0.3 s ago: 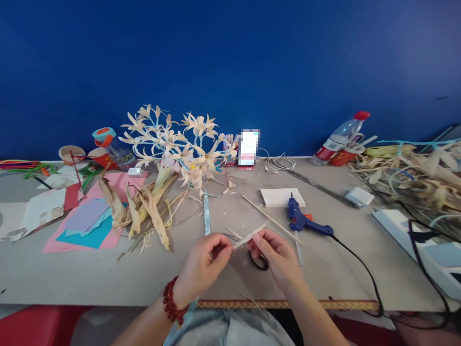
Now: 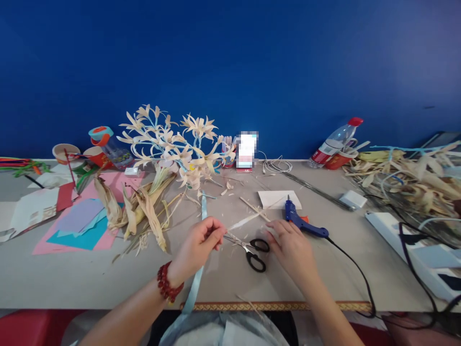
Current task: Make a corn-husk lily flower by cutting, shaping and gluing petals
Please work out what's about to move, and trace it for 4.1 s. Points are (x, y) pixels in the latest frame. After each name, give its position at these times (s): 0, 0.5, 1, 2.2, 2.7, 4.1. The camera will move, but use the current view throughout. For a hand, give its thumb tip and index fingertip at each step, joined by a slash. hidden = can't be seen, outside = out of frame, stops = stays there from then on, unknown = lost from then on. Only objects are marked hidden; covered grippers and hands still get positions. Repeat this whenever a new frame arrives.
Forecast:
narrow corn-husk strip: (243, 222) (248, 215) (246, 217) (235, 225) (247, 222) (236, 240)
wooden stick: (262, 216) (262, 212) (216, 213) (227, 212) stops
left hand: (225, 227)/(224, 236) (229, 223)/(227, 231) (227, 227)/(230, 233) (230, 235)/(233, 239) (230, 233)/(230, 237) (231, 239)/(235, 244)
right hand: (268, 232)/(266, 230) (269, 225)/(266, 224) (232, 224)/(235, 238) (236, 230)/(242, 253) (235, 233)/(236, 253) (238, 235)/(247, 260)

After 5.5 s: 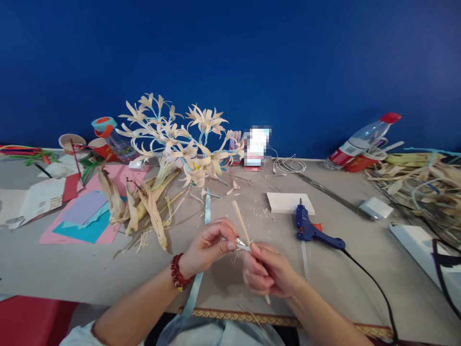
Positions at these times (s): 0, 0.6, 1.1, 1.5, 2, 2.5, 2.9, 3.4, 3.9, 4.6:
narrow corn-husk strip: (244, 247) (244, 240) (253, 239) (245, 244) (245, 239) (255, 241) (248, 245) (259, 238) (247, 246) (259, 223)
wooden stick: (250, 247) (243, 245) (240, 244) (250, 245) (243, 246) (241, 244) (256, 244) (241, 244) (252, 247) (253, 237)
left hand: (236, 245)/(234, 248) (237, 248)/(236, 251) (236, 245)/(236, 247) (232, 242)/(231, 244) (238, 249)/(236, 249) (238, 246)/(237, 246) (235, 242)/(232, 244) (236, 243)/(233, 243) (237, 246)/(233, 247) (235, 238)/(235, 239)
right hand: (251, 244)/(261, 272) (245, 246)/(252, 272) (241, 246)/(249, 270) (250, 245)/(255, 270) (244, 247)/(253, 274) (241, 247)/(249, 270) (257, 240)/(266, 268) (238, 248)/(246, 266) (253, 241)/(264, 269) (249, 231)/(250, 257)

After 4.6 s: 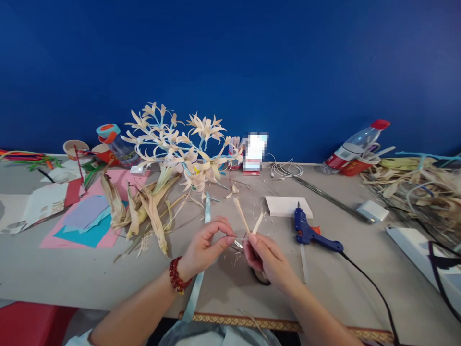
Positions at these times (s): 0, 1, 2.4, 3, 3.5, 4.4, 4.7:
narrow corn-husk strip: (257, 225) (245, 239) (244, 244) (242, 248) (246, 232) (245, 237) (247, 249)
wooden stick: (251, 238) (241, 247) (248, 246) (247, 249) (241, 250) (243, 251) (260, 249)
left hand: (234, 240)/(235, 241) (235, 244)/(237, 248) (231, 241)/(231, 245) (233, 243)/(234, 246) (237, 255)/(239, 239) (236, 249)/(237, 250) (234, 242)/(232, 245)
right hand: (248, 232)/(249, 259) (240, 246)/(248, 270) (250, 242)/(253, 269) (247, 244)/(256, 271) (241, 250)/(246, 270) (243, 248)/(250, 275) (259, 241)/(271, 269)

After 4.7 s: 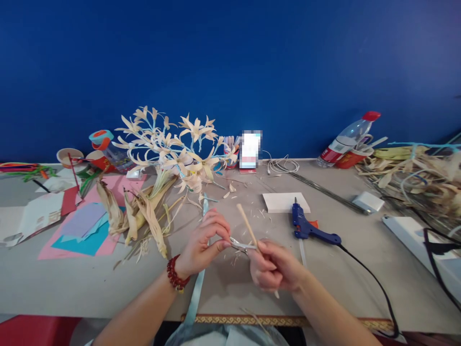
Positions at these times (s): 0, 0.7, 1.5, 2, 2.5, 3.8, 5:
narrow corn-husk strip: (245, 248) (238, 226) (227, 222) (225, 226) (229, 234) (224, 229) (241, 253)
black-handled scissors: (243, 250) (243, 250) (254, 259) (257, 271) (252, 249) (241, 268) (272, 245)
left hand: (231, 242)/(230, 245) (227, 232)/(226, 236) (230, 234)/(226, 233) (225, 226)/(221, 226) (229, 232)/(225, 235) (231, 236)/(229, 238) (228, 237)/(223, 219)
right hand: (256, 239)/(269, 267) (258, 230)/(253, 223) (267, 265)/(264, 262) (259, 284)/(258, 282) (234, 256)/(249, 249) (237, 286)/(247, 278) (249, 253)/(260, 241)

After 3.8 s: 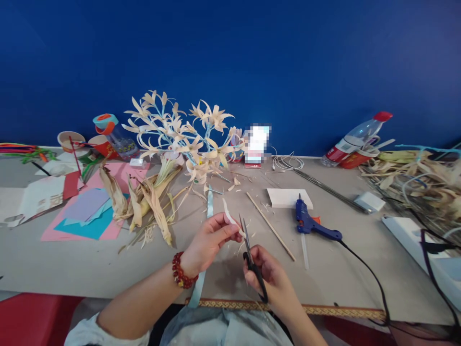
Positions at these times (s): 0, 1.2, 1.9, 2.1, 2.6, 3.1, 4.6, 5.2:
narrow corn-husk strip: (232, 219) (248, 243) (241, 231) (241, 231) (240, 233) (240, 236) (244, 227) (244, 224)
black-handled scissors: (250, 257) (283, 235) (247, 255) (246, 254) (246, 255) (251, 262) (283, 240) (277, 240)
left hand: (239, 226)/(236, 228) (237, 227)/(232, 209) (240, 231)/(237, 232) (242, 232)/(237, 233) (241, 232)/(237, 233) (242, 236)/(236, 238) (248, 238)/(245, 239) (246, 239)/(240, 242)
right hand: (244, 273)/(251, 267) (257, 243)/(266, 233) (239, 268)/(243, 266) (237, 267)/(244, 265) (238, 268)/(246, 269) (247, 279)/(258, 274) (252, 242)/(267, 237) (250, 245)/(262, 237)

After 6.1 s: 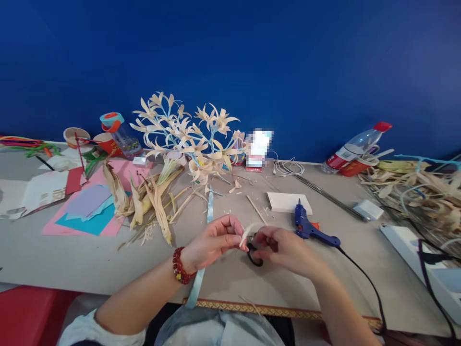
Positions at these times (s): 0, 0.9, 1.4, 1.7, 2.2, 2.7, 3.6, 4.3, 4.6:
narrow corn-husk strip: (249, 230) (255, 226) (257, 227) (258, 227) (244, 228) (259, 251) (265, 247) (265, 251) (272, 250)
left hand: (243, 238)/(239, 234) (237, 228)/(237, 234) (234, 229)/(236, 237) (236, 231)/(236, 236) (225, 223)/(226, 227) (235, 228)/(236, 236) (234, 225)/(237, 230) (240, 229)/(241, 236) (229, 223)/(231, 231)
right hand: (255, 251)/(255, 244) (240, 227)/(242, 233) (242, 225)/(244, 234) (242, 225)/(243, 235) (250, 226)/(249, 235) (245, 231)/(242, 238) (250, 229)/(248, 234) (249, 231)/(246, 235) (256, 228)/(254, 233)

